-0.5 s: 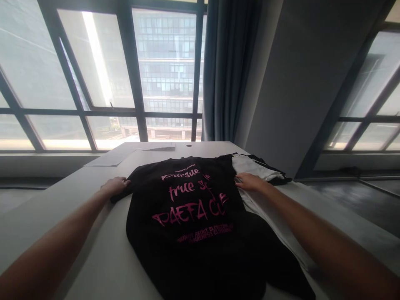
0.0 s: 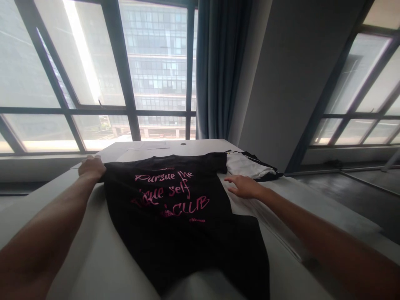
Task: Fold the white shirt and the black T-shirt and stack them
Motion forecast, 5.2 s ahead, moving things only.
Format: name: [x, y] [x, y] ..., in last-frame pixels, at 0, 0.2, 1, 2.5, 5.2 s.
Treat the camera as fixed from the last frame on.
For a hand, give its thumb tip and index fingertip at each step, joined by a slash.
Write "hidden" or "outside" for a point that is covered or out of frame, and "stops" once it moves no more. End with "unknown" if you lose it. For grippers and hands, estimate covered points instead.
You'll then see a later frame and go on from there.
black T-shirt with pink lettering: [182, 210] [183, 211] [172, 224] [156, 244] [166, 220]
left hand: [106, 164]/[101, 159] [133, 180]/[129, 180] [150, 283]/[158, 260] unknown
right hand: [228, 188]/[224, 181] [224, 194]/[223, 192] [237, 281]/[217, 228] [311, 299]/[298, 299] [227, 169]/[227, 165]

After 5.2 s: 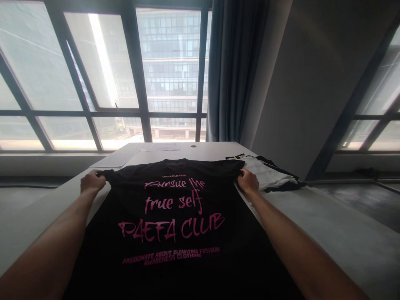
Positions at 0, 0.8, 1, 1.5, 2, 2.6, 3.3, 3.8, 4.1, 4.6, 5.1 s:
black T-shirt with pink lettering: [175, 225] [183, 229] [182, 228] [182, 228] [185, 228] [184, 227] [181, 227] [180, 230] [180, 229] [176, 229] [173, 232]
right hand: [241, 176]/[241, 171] [236, 178]/[236, 173] [235, 178]/[236, 174] [235, 178]/[236, 174] [235, 179]/[236, 174] [234, 179]/[235, 175] [234, 179]/[235, 175] [234, 179]/[235, 175] [235, 178]/[236, 170] [197, 165]/[191, 149] [185, 177]/[179, 169]

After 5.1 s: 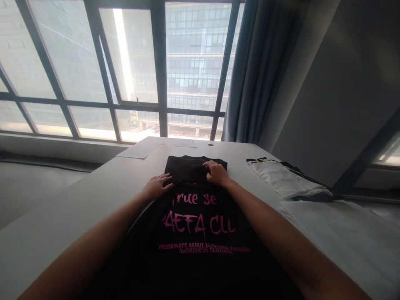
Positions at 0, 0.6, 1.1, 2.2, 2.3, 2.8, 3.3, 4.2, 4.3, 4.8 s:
left hand: [173, 185]/[173, 178] [173, 185]/[173, 178] [173, 185]/[173, 178] [172, 184]/[173, 179] [172, 184]/[173, 178] [172, 182]/[172, 178] [181, 166]/[175, 163] [177, 166]/[179, 159] [178, 168]/[179, 160] [182, 171]/[183, 163]
right hand: [208, 174]/[203, 166] [219, 168]/[217, 168] unknown

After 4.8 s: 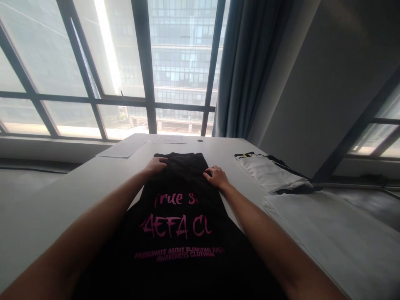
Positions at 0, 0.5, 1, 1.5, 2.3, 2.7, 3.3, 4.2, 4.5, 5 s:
black T-shirt with pink lettering: [179, 225] [178, 225] [177, 224] [177, 226] [177, 225] [178, 225] [195, 211] [197, 221] [203, 231] [214, 249]
left hand: [166, 170]/[168, 161] [165, 170]/[167, 163] [163, 170]/[167, 168] [185, 169]/[180, 163] [172, 183]/[175, 175] [162, 181]/[159, 173] [182, 171]/[178, 164] [157, 219]/[146, 212] [137, 262]/[134, 247] [167, 267]/[167, 234]
right hand: [204, 173]/[205, 171] [204, 173]/[205, 171] [204, 173]/[205, 171] [204, 173]/[205, 172] [203, 174]/[204, 173] [206, 178]/[205, 172] [221, 169]/[219, 165] [239, 237]/[246, 225] [269, 243]/[270, 235] [274, 250]/[270, 234]

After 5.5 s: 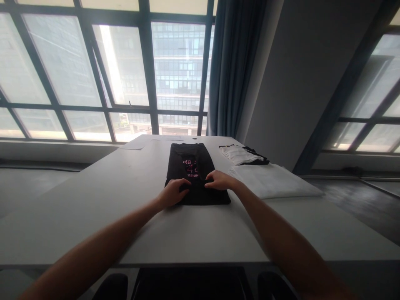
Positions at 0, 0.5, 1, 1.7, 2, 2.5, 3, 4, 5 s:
left hand: [187, 190]/[191, 185] [182, 183]/[177, 186] [175, 191]/[170, 177] [181, 191]/[180, 184] [180, 203]/[180, 201] [180, 196]/[177, 196] [178, 192]/[182, 182] [198, 173]/[197, 168] [192, 197]/[198, 188]
right hand: [206, 187]/[205, 184] [204, 182]/[212, 186] [212, 190]/[208, 179] [208, 181]/[207, 176] [198, 186]/[198, 178] [195, 184]/[198, 176] [200, 181]/[203, 174] [203, 180]/[205, 173] [203, 180]/[205, 173]

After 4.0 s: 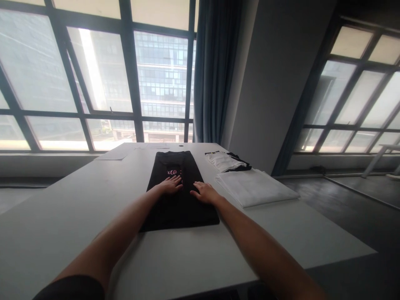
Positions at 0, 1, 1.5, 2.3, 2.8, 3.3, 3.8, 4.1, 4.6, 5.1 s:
black T-shirt with pink lettering: [177, 188] [177, 188] [177, 187] [176, 189] [176, 188] [176, 191] [175, 182] stops
left hand: [184, 184]/[183, 178] [177, 214]/[184, 202] [171, 220]/[177, 204] [146, 207]/[153, 199] [147, 207]/[157, 202] [146, 211]/[156, 210] [151, 182]/[149, 180] [151, 191]/[152, 181] [150, 192]/[151, 182] [149, 194]/[148, 187]
right hand: [189, 191]/[192, 183] [189, 192]/[192, 184] [185, 196]/[187, 186] [209, 200]/[200, 186] [204, 197]/[198, 195] [208, 200]/[202, 200] [197, 176]/[200, 175] [199, 185]/[197, 179] [203, 187]/[200, 181] [202, 187]/[200, 179]

